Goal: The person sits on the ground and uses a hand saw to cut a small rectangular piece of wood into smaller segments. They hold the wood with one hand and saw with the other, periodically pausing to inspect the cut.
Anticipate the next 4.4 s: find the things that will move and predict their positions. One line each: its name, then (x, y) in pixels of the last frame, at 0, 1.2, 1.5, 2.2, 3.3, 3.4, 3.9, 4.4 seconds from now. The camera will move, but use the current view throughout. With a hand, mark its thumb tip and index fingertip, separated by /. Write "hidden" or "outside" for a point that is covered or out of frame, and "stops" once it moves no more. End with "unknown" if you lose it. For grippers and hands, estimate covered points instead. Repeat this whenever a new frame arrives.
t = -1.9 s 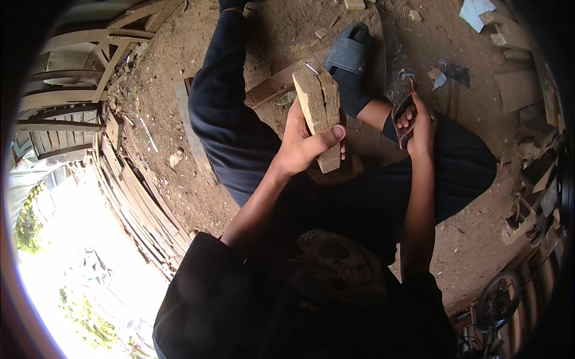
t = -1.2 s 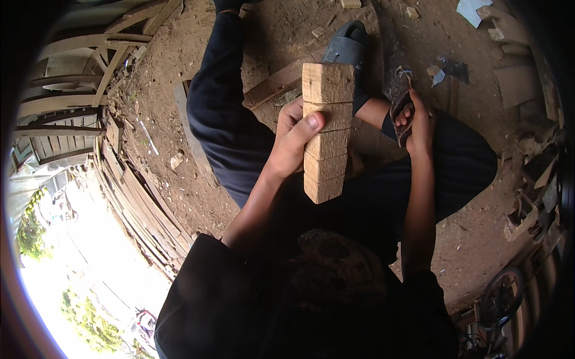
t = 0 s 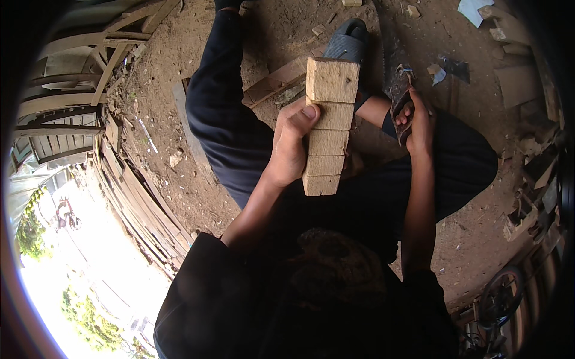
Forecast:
scored wooden block: (328, 126) (327, 131) (325, 133) (318, 121) (297, 103) (291, 98) (274, 84) (221, 44)
hand saw: hidden (397, 69) (396, 70) (419, 89) (331, 108) (328, 110) (318, 125) (341, 171)
left hand: (308, 104)/(339, 94) (304, 110)/(347, 96) (295, 108)/(352, 98) (308, 89)/(332, 95) (306, 118)/(287, 94) (301, 111)/(282, 90) (283, 99)/(264, 87) (234, 47)/(223, 48)

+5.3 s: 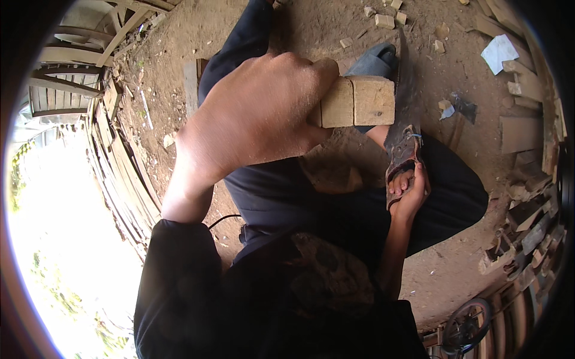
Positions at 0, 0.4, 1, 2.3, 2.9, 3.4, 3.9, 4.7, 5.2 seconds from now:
scored wooden block: (340, 102) (344, 108) (328, 76) (325, 76) (319, 76) (316, 74) (316, 75) (311, 75) (312, 71)
hand saw: (406, 121) (406, 119) (400, 156) (360, 178) (357, 167) (356, 165) (362, 180) (363, 180) (362, 173)
left hand: (311, 118)/(312, 88) (311, 128)/(333, 84) (329, 88)/(317, 65) (328, 86)/(322, 69) (325, 89)/(321, 69) (320, 87)/(316, 71) (322, 89)/(317, 73) (316, 88)/(312, 73) (314, 84)/(308, 70)
right hand: (422, 164)/(412, 155) (422, 163)/(411, 158) (411, 231)/(413, 207) (372, 246)/(385, 219) (367, 232)/(379, 206) (367, 232)/(379, 204) (372, 240)/(382, 212) (363, 233)/(373, 207) (362, 227)/(374, 202)

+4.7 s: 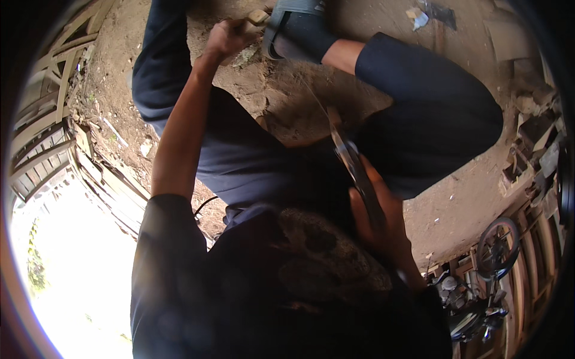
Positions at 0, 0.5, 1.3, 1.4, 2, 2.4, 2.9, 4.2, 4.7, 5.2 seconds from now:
scored wooden block: (248, 24) (248, 21) (251, 17) (252, 16) (260, 16) (262, 17) (263, 18) (263, 15) (261, 15) (258, 5)
hand saw: (328, 117) (325, 109) (304, 88) (311, 80) (298, 82) (294, 84) (310, 101) (297, 107) (292, 101) (297, 89)
left hand: (258, 36)/(249, 23) (254, 32)/(245, 21) (259, 30)/(251, 18) (261, 31)/(251, 17) (261, 26)/(250, 11) (261, 27)/(249, 12) (266, 26)/(248, 16) (263, 25)/(251, 10) (265, 23)/(247, 13) (251, 14)/(241, 4)
right hand: (346, 180)/(351, 146) (342, 173)/(351, 139) (333, 152)/(340, 125) (339, 142)/(343, 121) (329, 147)/(331, 128) (325, 143)/(326, 123) (340, 171)/(345, 143) (325, 178)/(331, 145) (318, 170)/(325, 136) (326, 168)/(333, 133)

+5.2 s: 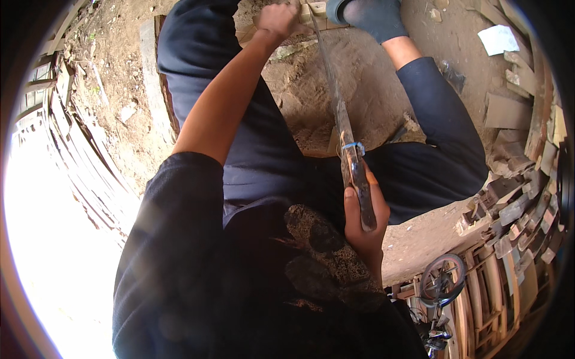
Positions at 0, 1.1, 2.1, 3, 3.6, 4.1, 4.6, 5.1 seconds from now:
hand saw: (341, 115) (342, 110) (350, 122) (344, 129) (347, 113) (348, 139) (349, 135) (341, 113)
left hand: (293, 17)/(290, 4) (300, 34)/(287, 14) (299, 30)/(287, 13) (310, 35)/(292, 8) (299, 29)/(291, 4) (304, 35)/(290, 7) (295, 30)/(287, 12) (296, 30)/(286, 10)
right hand: (349, 193)/(361, 164) (351, 187)/(361, 158) (360, 185)/(367, 154) (357, 201)/(365, 170) (358, 198)/(366, 166) (356, 200)/(365, 165) (353, 199)/(360, 165) (347, 195)/(360, 157)

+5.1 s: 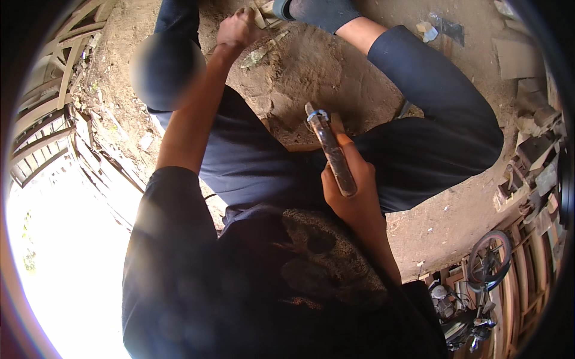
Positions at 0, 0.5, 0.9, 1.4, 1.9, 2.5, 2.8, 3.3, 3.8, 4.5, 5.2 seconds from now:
scored wooden block: (259, 15) (264, 18) (260, 17) (264, 19) (259, 16) (264, 16) (265, 16) (263, 16) (260, 16) (259, 16) (271, 13)
hand saw: (307, 101) (323, 131) (309, 99) (322, 107) (309, 95) (312, 104) (317, 106) (325, 115) (303, 83) (320, 103) (328, 125)
left hand: (267, 30)/(251, 15) (274, 33)/(253, 14) (277, 30)/(254, 10) (260, 24)/(251, 13) (280, 28)/(248, 11) (273, 25)/(253, 17) (270, 21)/(255, 16) (264, 24)/(249, 19) (259, 21)/(252, 15) (267, 33)/(248, 18) (276, 25)/(257, 12)
right hand: (334, 186)/(340, 142) (343, 193)/(347, 153) (342, 181)/(345, 143) (352, 182)/(354, 141) (342, 178)/(343, 136) (344, 174)/(344, 138) (343, 173)/(345, 133) (344, 178)/(345, 136) (331, 166)/(336, 124) (345, 175)/(345, 133) (348, 185)/(348, 146)

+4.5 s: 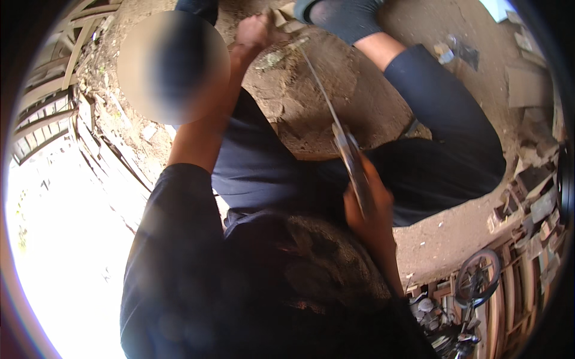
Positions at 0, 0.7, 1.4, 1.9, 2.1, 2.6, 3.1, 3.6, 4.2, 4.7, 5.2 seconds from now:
scored wooden block: (278, 17) (290, 16) (284, 18) (284, 16) (279, 18) (282, 17) (278, 18) (282, 18) (287, 18) (280, 14) (278, 16)
hand saw: (334, 117) (340, 140) (336, 127) (339, 143) (325, 102) (330, 128) (328, 115) (346, 147) (344, 147) (346, 142) (335, 142)
left hand: (284, 35)/(266, 18) (294, 29)/(276, 13) (296, 33)/(274, 16) (293, 33)/(273, 14) (289, 37)/(268, 16) (298, 34)/(273, 10) (284, 38)/(265, 13) (296, 32)/(277, 7) (292, 33)/(273, 20) (288, 35)/(271, 19) (284, 37)/(271, 15)
right hand: (351, 190)/(356, 150) (353, 200)/(358, 163) (353, 192)/(358, 159) (351, 199)/(355, 164) (348, 186)/(350, 149) (350, 197)/(354, 167) (349, 188)/(354, 149) (359, 221)/(373, 186) (354, 209)/(368, 177) (360, 217)/(373, 184) (347, 206)/(360, 174)

